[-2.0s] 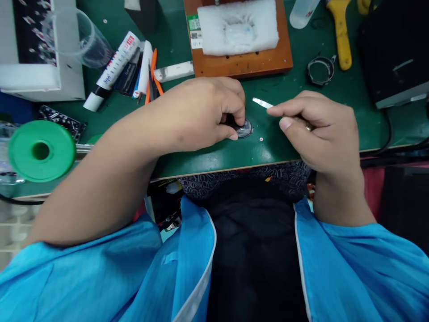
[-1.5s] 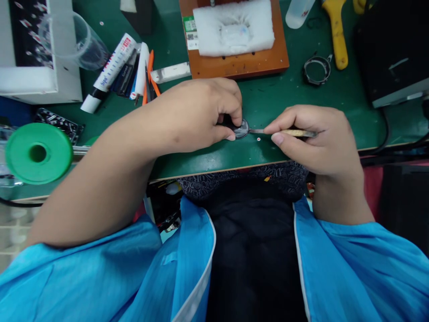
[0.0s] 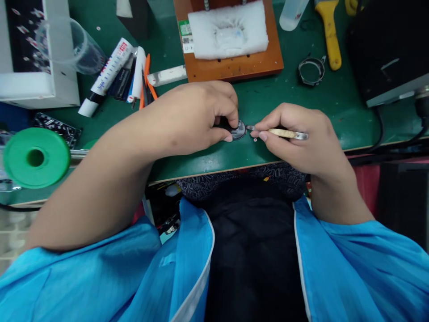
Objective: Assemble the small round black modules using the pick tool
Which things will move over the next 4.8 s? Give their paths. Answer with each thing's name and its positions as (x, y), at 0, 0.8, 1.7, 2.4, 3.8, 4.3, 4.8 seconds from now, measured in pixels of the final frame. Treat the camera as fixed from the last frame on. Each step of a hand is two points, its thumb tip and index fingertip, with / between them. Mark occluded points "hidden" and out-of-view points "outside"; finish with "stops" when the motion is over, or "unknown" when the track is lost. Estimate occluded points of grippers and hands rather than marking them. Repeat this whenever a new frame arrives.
metal pick tool with tan handle: (277, 132) (275, 130) (277, 132) (276, 130) (275, 127) (281, 115) (278, 119)
right hand: (259, 137)/(259, 141) (259, 133)/(257, 140) (259, 134)/(259, 143) (260, 133)/(258, 143) (259, 131)/(256, 139) (259, 119)/(258, 124) (254, 122)/(255, 127)

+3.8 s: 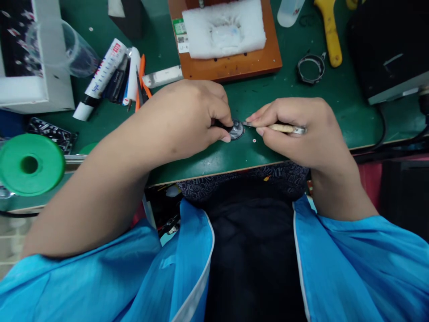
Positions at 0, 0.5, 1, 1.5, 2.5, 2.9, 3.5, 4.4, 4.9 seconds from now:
metal pick tool with tan handle: (275, 127) (281, 115) (278, 119) (277, 125) (277, 126) (274, 127) (277, 132) (274, 125) (274, 122)
left hand: (231, 133)/(224, 137) (231, 133)/(227, 136) (233, 135)/(232, 130) stops
right hand: (258, 131)/(256, 140) (259, 119)/(257, 125) (253, 123)/(254, 127) (251, 131)/(257, 135) (254, 129)/(255, 139) (252, 129)/(254, 139) (252, 132)/(253, 141) (253, 128)/(258, 140) (252, 126)/(258, 136)

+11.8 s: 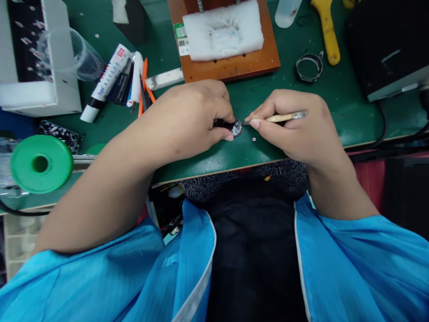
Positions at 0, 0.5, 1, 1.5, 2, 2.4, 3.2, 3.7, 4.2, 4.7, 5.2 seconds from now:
metal pick tool with tan handle: (275, 118) (274, 119) (272, 126) (268, 133) (277, 123) (286, 112) (285, 113) (281, 114) (281, 115) (280, 119) (279, 119)
left hand: (232, 133)/(230, 133) (231, 133)/(231, 133) (231, 132)/(231, 132) (230, 130)/(231, 131) (232, 132)/(233, 130) (231, 134)/(233, 119) (232, 130)/(243, 120) (235, 129)/(242, 120) (236, 130)/(242, 121) (236, 132)/(241, 124) (236, 133)/(239, 130)
right hand: (255, 124)/(260, 134) (244, 127)/(259, 133) (248, 132)/(254, 138) (244, 138)/(249, 145) (247, 130)/(257, 134) (253, 114)/(261, 122) (254, 113)/(263, 119) (253, 115)/(262, 124) (251, 118)/(262, 126) (245, 126)/(262, 130) (244, 125)/(264, 130)

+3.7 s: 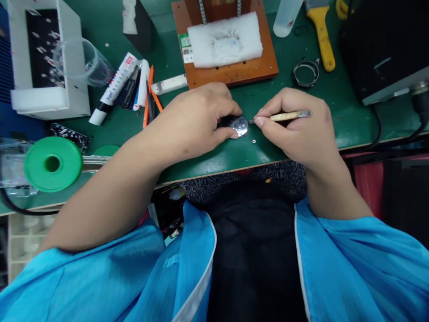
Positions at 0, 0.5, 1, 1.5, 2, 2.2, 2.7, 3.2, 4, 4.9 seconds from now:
left hand: (236, 132)/(243, 123) (237, 132)/(243, 124) (236, 134)/(241, 127) (237, 135)/(240, 132) (238, 136)/(232, 135) stops
right hand: (253, 118)/(262, 127) (251, 121)/(262, 128) (246, 128)/(262, 132) (245, 127)/(264, 132) (245, 126)/(265, 134) (245, 127)/(264, 134) (251, 118)/(261, 130) (252, 119)/(261, 129) stops

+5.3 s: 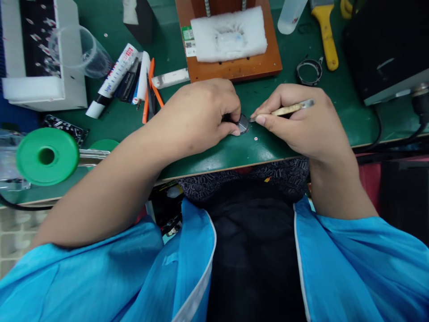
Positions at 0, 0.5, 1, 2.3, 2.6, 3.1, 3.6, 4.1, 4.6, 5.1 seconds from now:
small round black module: (241, 123) (238, 125) (237, 125) (238, 125) (238, 125) (233, 120) (231, 76) (224, 48) (220, 46) (222, 49)
metal pick tool with tan handle: (282, 111) (279, 114) (278, 112) (272, 107) (283, 99) (279, 97) (257, 106) stops
left hand: (237, 130)/(234, 131) (235, 132)/(231, 133) (236, 131)/(230, 133) (231, 133)/(231, 133) (230, 133)/(232, 131) (232, 131)/(236, 125) (238, 91)/(238, 83) (236, 58)/(215, 60) (238, 40)/(215, 52) (242, 29)/(219, 61)
right hand: (253, 117)/(260, 122) (249, 120)/(258, 125) (251, 119)/(258, 125) (247, 112)/(253, 119) (254, 100)/(262, 108) (254, 95)/(250, 97) (251, 81)/(243, 86) (214, 67)/(241, 70) (227, 78)/(231, 61) (219, 67)/(239, 64)

